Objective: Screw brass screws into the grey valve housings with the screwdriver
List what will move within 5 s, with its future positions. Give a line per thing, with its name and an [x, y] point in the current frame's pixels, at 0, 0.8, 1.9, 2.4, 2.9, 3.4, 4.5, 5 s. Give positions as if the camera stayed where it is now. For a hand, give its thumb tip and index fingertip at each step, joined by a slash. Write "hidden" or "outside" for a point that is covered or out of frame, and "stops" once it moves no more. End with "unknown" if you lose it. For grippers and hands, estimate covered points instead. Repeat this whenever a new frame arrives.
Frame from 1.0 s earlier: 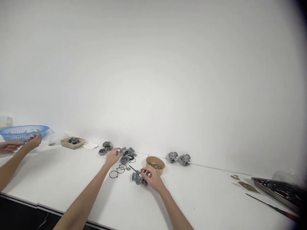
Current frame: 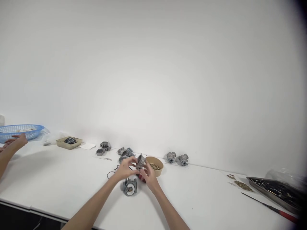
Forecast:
grey valve housing: [130, 187] [129, 187] [133, 178] [136, 177] stops
grey valve cap: [141, 162] [147, 165] [143, 171] [141, 173] [139, 173] stops
left hand: [139, 167]/[137, 160] [130, 187]/[136, 180] [137, 170]/[139, 172] [139, 188]/[140, 169] [140, 182]/[139, 170] [136, 181]/[135, 166] [134, 173]/[138, 171] [137, 167]/[140, 163]
right hand: [142, 168]/[142, 158] [150, 162]/[148, 161] [144, 163]/[143, 167] [144, 164]/[141, 173] [142, 166]/[140, 169] [138, 173]/[142, 171] [153, 164]/[153, 162] [149, 161]/[148, 160]

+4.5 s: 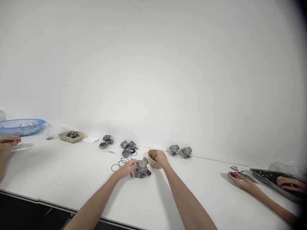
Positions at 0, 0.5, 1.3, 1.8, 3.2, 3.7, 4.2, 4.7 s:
brass screw: hidden [150, 150] [147, 159] [152, 155] [148, 164] stops
brass screw: hidden hidden [145, 159] [143, 159] [137, 162] [138, 162] [138, 163] hidden
left hand: [139, 166]/[143, 163] [142, 160]/[145, 156] [144, 160]/[147, 159] [143, 160]/[145, 159] [138, 160]/[139, 163] [138, 161]/[140, 163] [139, 163]/[139, 164] [144, 174]/[142, 159]
right hand: [156, 157]/[156, 156] [154, 154]/[153, 153] [146, 160]/[146, 158] [153, 156]/[151, 155] [150, 164]/[147, 165] [151, 163]/[150, 166] [157, 159]/[156, 158] [153, 161]/[153, 163]

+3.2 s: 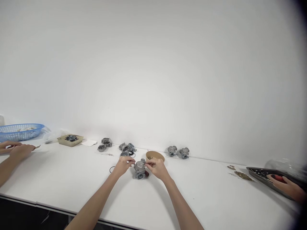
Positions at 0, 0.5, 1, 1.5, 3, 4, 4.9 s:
red-handled screwdriver: [146, 174] [146, 174] [146, 174] [146, 174] [146, 174] [147, 166] [154, 157]
brass screw: [145, 165] [145, 165] [145, 166] [145, 166] [143, 169] hidden [144, 173]
left hand: [135, 161]/[136, 163] [135, 162]/[137, 164] [136, 164]/[136, 165] [141, 174]/[139, 160] [140, 176]/[140, 162] stops
right hand: [147, 164]/[144, 166] [148, 164]/[147, 166] [154, 160]/[153, 158] [150, 162]/[150, 163] [155, 160]/[155, 159] [147, 169]/[145, 167] [158, 152]/[159, 145]

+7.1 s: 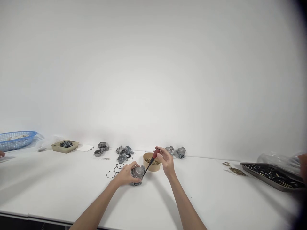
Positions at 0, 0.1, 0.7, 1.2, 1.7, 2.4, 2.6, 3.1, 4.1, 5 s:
grey valve housing: [137, 177] [137, 177] [137, 177] [137, 177] [137, 177] [137, 177] [137, 177] [138, 175] [139, 175] [131, 173]
right hand: [157, 153]/[157, 148] [157, 153]/[157, 147] [158, 153]/[157, 146] [155, 154]/[155, 146] [155, 155]/[156, 147] [155, 156]/[155, 147] [155, 155]/[156, 148] [155, 154]/[158, 150] [157, 153]/[157, 145] [157, 159]/[157, 162]

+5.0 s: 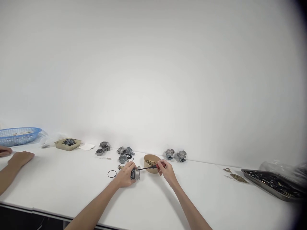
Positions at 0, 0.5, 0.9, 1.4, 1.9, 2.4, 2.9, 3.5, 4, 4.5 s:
red-handled screwdriver: [153, 167] [155, 173] [155, 174] [155, 171] [154, 172] [154, 172] [154, 173] [154, 173] [153, 173] [155, 168]
grey valve housing: [131, 174] [132, 176] [133, 176] [133, 174] [133, 175] [133, 174] [133, 175] [133, 173] [132, 172] [130, 164]
grey valve cap: [137, 174] [138, 176] [138, 176] [138, 174] [138, 175] [138, 174] [138, 175] [137, 172] [136, 172] [133, 164]
left hand: [136, 180]/[138, 171] [136, 181]/[139, 173] [135, 179]/[138, 172] [135, 179]/[138, 172] [135, 179]/[138, 171] [136, 179]/[138, 171] [136, 179]/[138, 171] [131, 178]/[138, 172] [130, 176]/[138, 172] [131, 168]/[132, 161]
right hand: [158, 162]/[158, 164] [158, 169]/[157, 169] [159, 168]/[158, 170] [158, 168]/[158, 166] [158, 168]/[157, 167] [158, 169]/[157, 167] [159, 168]/[157, 167] [158, 167]/[159, 176] [157, 170]/[156, 172] [158, 166]/[157, 169]

